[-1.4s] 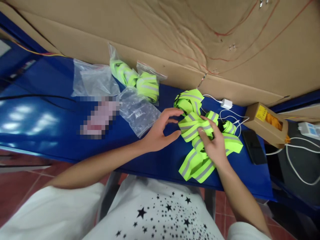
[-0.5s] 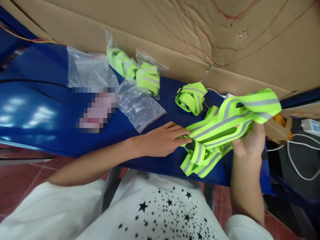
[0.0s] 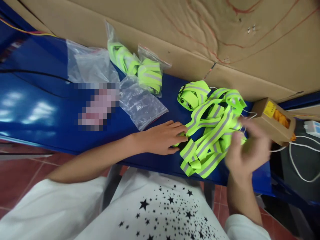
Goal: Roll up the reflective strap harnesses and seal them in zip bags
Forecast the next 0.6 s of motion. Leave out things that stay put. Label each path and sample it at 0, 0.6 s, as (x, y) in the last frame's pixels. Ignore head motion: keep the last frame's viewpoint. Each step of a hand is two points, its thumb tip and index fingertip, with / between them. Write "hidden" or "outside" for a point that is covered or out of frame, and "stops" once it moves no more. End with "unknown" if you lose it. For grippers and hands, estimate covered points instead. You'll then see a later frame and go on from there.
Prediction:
right hand: (247, 127)/(277, 112) (186, 152)/(194, 148)

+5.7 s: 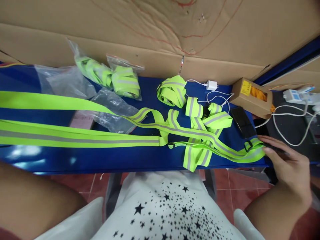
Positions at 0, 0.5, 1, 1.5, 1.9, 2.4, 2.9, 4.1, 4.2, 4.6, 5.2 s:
neon reflective strap harness: (160, 133) (165, 134) (175, 135) (175, 131) (176, 128) (179, 124) (187, 81) (185, 100) (185, 101) (200, 90) (201, 87)

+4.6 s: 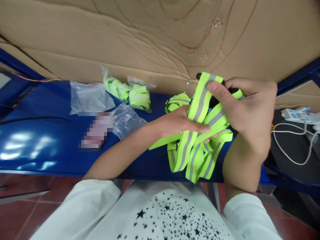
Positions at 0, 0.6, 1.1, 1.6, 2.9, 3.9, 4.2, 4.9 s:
neon reflective strap harness: (202, 110) (204, 107) (195, 109) (197, 108) (204, 107) (191, 109) (195, 105) (192, 115)
left hand: (215, 132)/(216, 128) (205, 126)/(206, 118) (208, 120)/(210, 104) (206, 124)/(207, 116) (211, 140)/(216, 135) (200, 121)/(202, 109) (204, 129)/(209, 126) (203, 137)/(213, 139)
right hand: (210, 81)/(217, 102) (210, 88)/(219, 80) (201, 102)/(196, 84) (204, 86)/(208, 98) (204, 93)/(204, 104) (180, 116)/(183, 105) (192, 91)/(197, 105) (189, 108)/(185, 108)

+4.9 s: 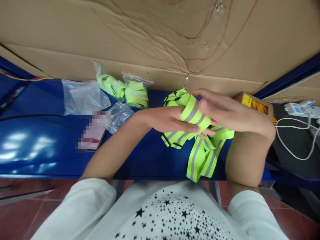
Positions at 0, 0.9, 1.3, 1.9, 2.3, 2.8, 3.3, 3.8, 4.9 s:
neon reflective strap harness: (193, 113) (207, 110) (192, 109) (200, 104) (199, 105) (189, 106) (202, 90) (212, 97) (218, 98)
left hand: (205, 137)/(216, 139) (200, 139)/(201, 146) (197, 134)/(204, 131) (203, 126)/(209, 126) (203, 133)/(207, 134) (206, 125)/(202, 126) (204, 129)/(208, 117) (205, 139)/(208, 131) (185, 120)/(192, 106)
right hand: (189, 107)/(185, 106) (210, 94)/(195, 96) (195, 88)/(191, 81) (203, 78)/(200, 71) (198, 86)/(200, 71) (185, 105)/(178, 90) (196, 88)/(195, 70) (211, 81)/(213, 93) (220, 87)/(218, 85)

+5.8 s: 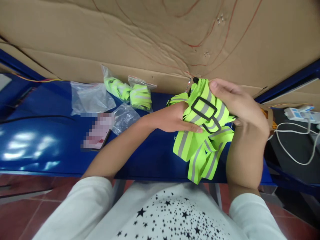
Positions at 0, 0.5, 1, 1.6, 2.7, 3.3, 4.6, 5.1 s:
neon reflective strap harness: (205, 107) (197, 100) (204, 97) (202, 75) (207, 88) (193, 130) (182, 133) (183, 128)
clear zip bag: (126, 119) (126, 119) (126, 119) (126, 119) (126, 119) (139, 128) (144, 125) (149, 121)
left hand: (205, 136)/(205, 127) (207, 124)/(201, 113) (205, 118)/(202, 111) (199, 86)/(191, 46) (191, 79)/(208, 46) (145, 148)/(159, 124) (181, 149)/(191, 122) (184, 142)/(196, 117)
right hand: (206, 84)/(200, 87) (186, 108)/(188, 85) (196, 93)/(198, 90) (204, 75)/(200, 74) (214, 94)/(204, 78) (191, 130)/(193, 118) (177, 135)/(175, 131) (180, 131)/(180, 120)

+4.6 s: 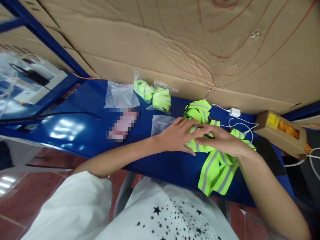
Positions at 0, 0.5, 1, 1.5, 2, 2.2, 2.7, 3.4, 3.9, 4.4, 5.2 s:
neon reflective strap harness: (199, 139) (200, 134) (173, 132) (177, 143) (176, 143) (181, 157) (182, 161) (184, 153) (181, 147) (183, 150) (183, 156)
clear zip bag: (164, 125) (168, 122) (170, 132) (179, 142) (178, 142) (182, 154) (183, 158) (184, 150) (182, 143) (185, 146) (184, 152)
left hand: (194, 155)/(209, 129) (199, 148)/(216, 125) (205, 149)/(217, 127) (134, 127)/(128, 114) (135, 126)/(134, 115) (176, 140)/(179, 126) (189, 142)/(185, 137) (190, 132)/(193, 134) (186, 124)/(189, 129) (189, 128)/(193, 133) (189, 132)/(196, 138)
right hand: (194, 139)/(193, 136) (197, 136)/(198, 125) (198, 144)/(190, 146) (193, 143)/(187, 136) (193, 142)/(188, 137) (197, 145)/(193, 146) (200, 140)/(207, 147) (203, 136)/(204, 131) (206, 136)/(205, 138) (205, 136)/(206, 140) (200, 141)/(201, 144)

